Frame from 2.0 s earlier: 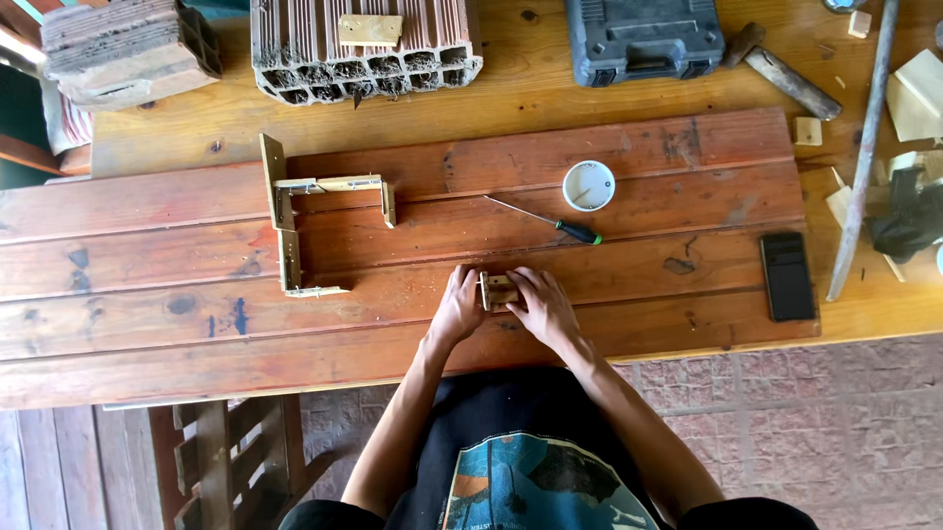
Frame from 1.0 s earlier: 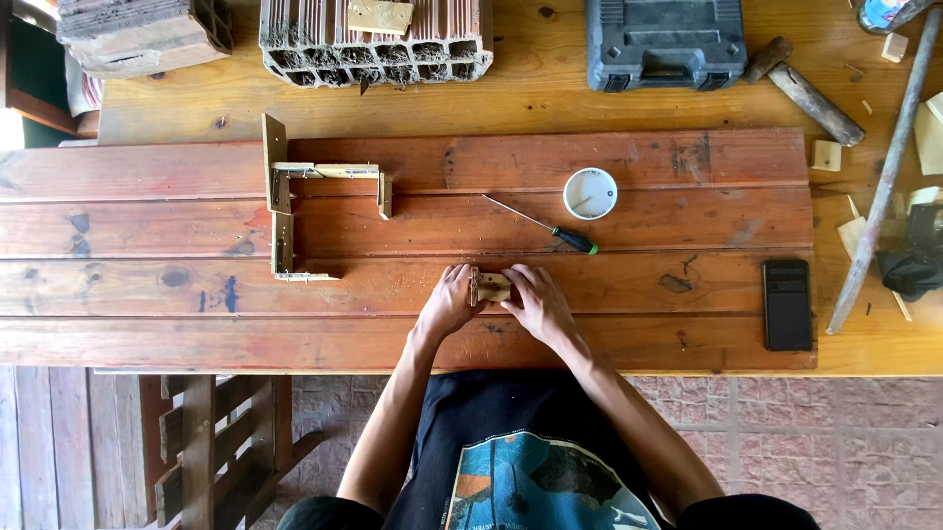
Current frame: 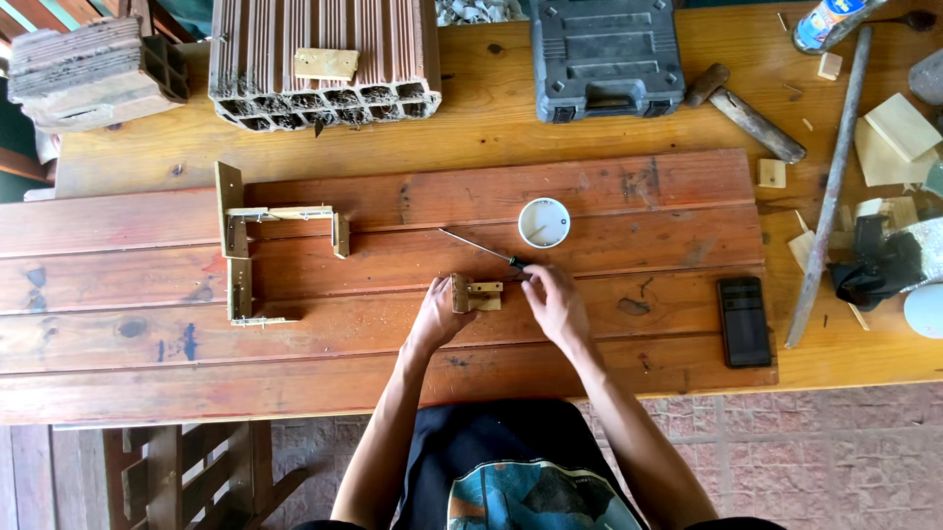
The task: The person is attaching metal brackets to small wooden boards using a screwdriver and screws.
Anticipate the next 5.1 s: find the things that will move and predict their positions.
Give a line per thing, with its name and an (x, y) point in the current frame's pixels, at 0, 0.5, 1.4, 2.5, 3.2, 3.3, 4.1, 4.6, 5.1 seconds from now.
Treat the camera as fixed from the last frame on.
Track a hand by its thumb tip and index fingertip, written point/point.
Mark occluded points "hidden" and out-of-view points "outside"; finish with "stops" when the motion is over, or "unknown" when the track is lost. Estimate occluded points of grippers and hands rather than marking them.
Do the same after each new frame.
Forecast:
small wooden boards with metal bracket: (476, 296) (486, 291) (481, 290) (402, 325) (396, 322) (396, 322) (406, 323) stops
screwdriver with black and green handle: (497, 253) (497, 253) (497, 253) (497, 253) (497, 253) (497, 253) (497, 253) (479, 258) (405, 305)
left hand: (478, 317)/(471, 284) (486, 312)/(480, 278) (485, 312)/(476, 279) (398, 345)/(389, 315) stops
right hand: (525, 283)/(525, 270) (549, 248)/(548, 241) (543, 250)/(549, 251) (404, 313)/(409, 316) (400, 312)/(401, 320) (400, 310)/(400, 320) (492, 282)/(501, 251) (495, 272)/(491, 258) (427, 300)/(405, 303)

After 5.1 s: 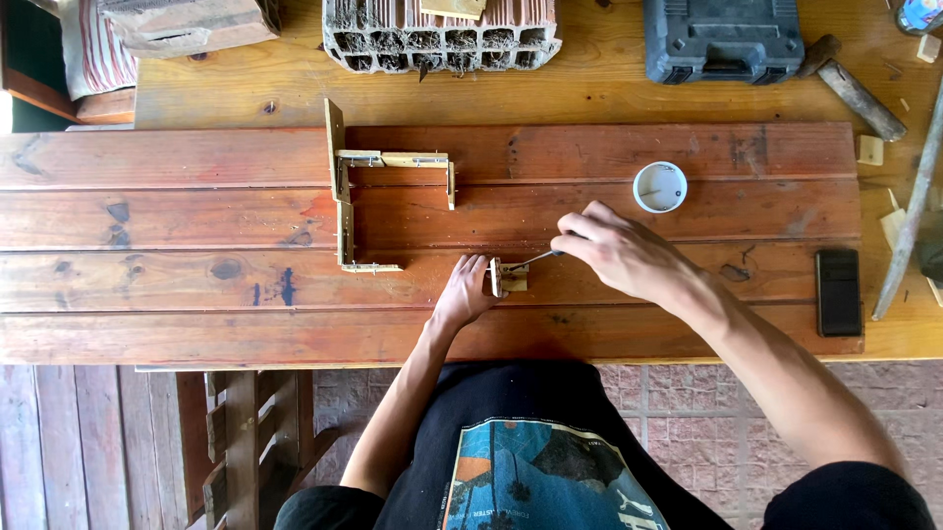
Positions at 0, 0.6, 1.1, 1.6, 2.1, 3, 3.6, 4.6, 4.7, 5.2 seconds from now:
small wooden boards with metal bracket: (507, 277) (507, 277) (507, 278) (507, 277) (506, 276) (497, 287) (499, 282) (510, 256) (511, 254) (499, 257)
screwdriver with black and green handle: (550, 255) (536, 255) (537, 257) (533, 255) (524, 259) hidden hidden (528, 235) (528, 231) hidden
left hand: (501, 300)/(493, 266) (501, 300)/(495, 264) (503, 297)/(493, 265) (503, 296)/(494, 265) (507, 298)/(494, 264) (506, 295)/(492, 271) (507, 300)/(490, 269) (511, 278)/(493, 250) (513, 275)/(495, 247) (504, 274)/(491, 246)
right hand: (587, 249)/(564, 251) (581, 253)/(556, 254) (580, 256)/(557, 257) (575, 255)/(550, 253) (562, 257)/(544, 257) (511, 283)/(492, 267) (503, 259)/(498, 250) (537, 237)/(526, 224) (531, 231)/(528, 213) (509, 237)/(512, 220)

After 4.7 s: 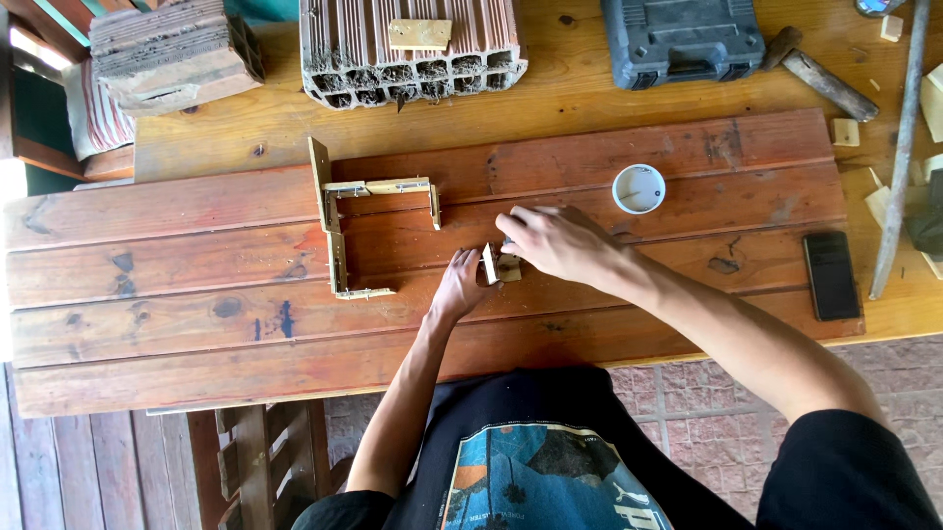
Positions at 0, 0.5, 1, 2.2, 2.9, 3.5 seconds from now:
small wooden boards with metal bracket: (501, 266) (490, 271) (485, 271) (479, 262) (491, 267) (496, 267)
right hand: (508, 243)/(504, 226) (488, 251)/(489, 234) (493, 250)/(478, 235) (496, 244)/(486, 235) (500, 244)/(490, 214) (496, 238)/(503, 222)

